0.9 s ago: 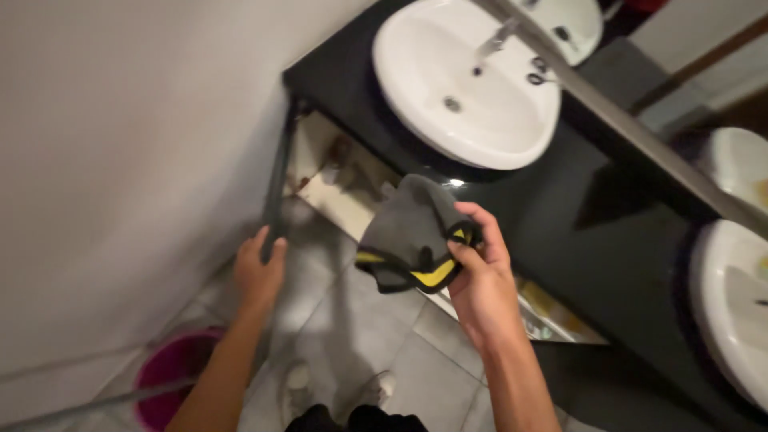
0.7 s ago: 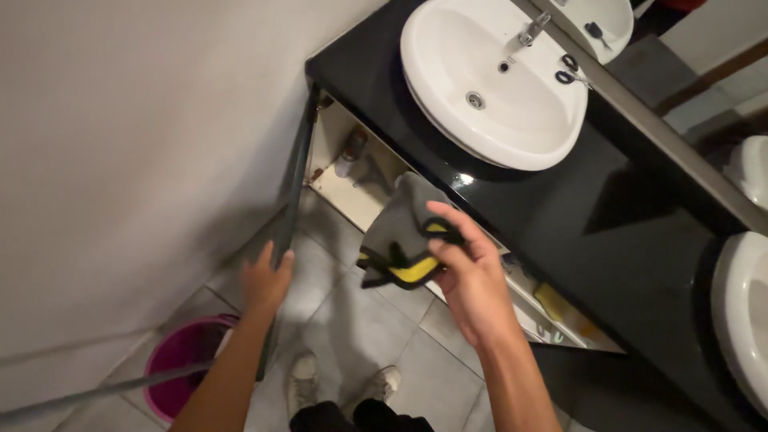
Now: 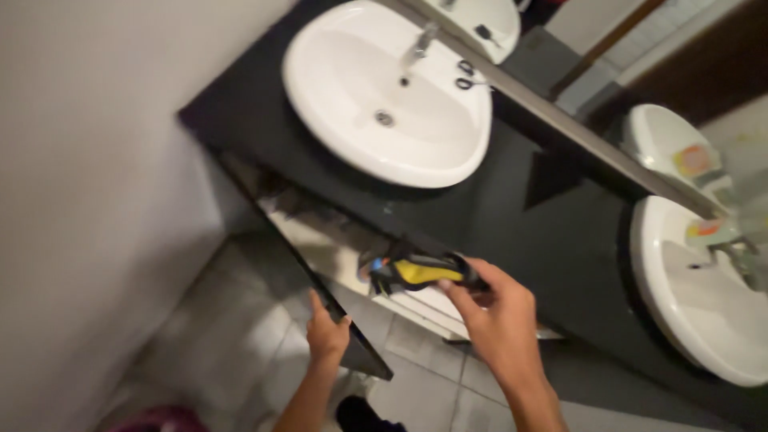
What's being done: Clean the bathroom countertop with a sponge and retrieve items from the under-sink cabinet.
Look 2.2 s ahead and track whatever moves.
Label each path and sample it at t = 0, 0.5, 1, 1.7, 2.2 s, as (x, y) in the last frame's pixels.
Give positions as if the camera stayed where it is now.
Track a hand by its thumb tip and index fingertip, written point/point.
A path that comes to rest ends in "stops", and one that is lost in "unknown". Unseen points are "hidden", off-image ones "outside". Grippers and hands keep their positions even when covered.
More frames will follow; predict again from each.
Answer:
grey and yellow cleaning cloth: (420, 271) (528, 282) (487, 237) (594, 268) (628, 260)
black cabinet door: (306, 276) (361, 277) (386, 261) hidden hidden
left hand: (350, 319)/(311, 288) (380, 287)/(341, 268) (445, 185)/(446, 190) (584, 221)/(579, 225) (621, 223)/(614, 223)
right hand: (446, 288)/(457, 263) (566, 254)/(558, 251) (542, 220)/(512, 216) (640, 272)/(620, 258) (659, 280)/(645, 265)

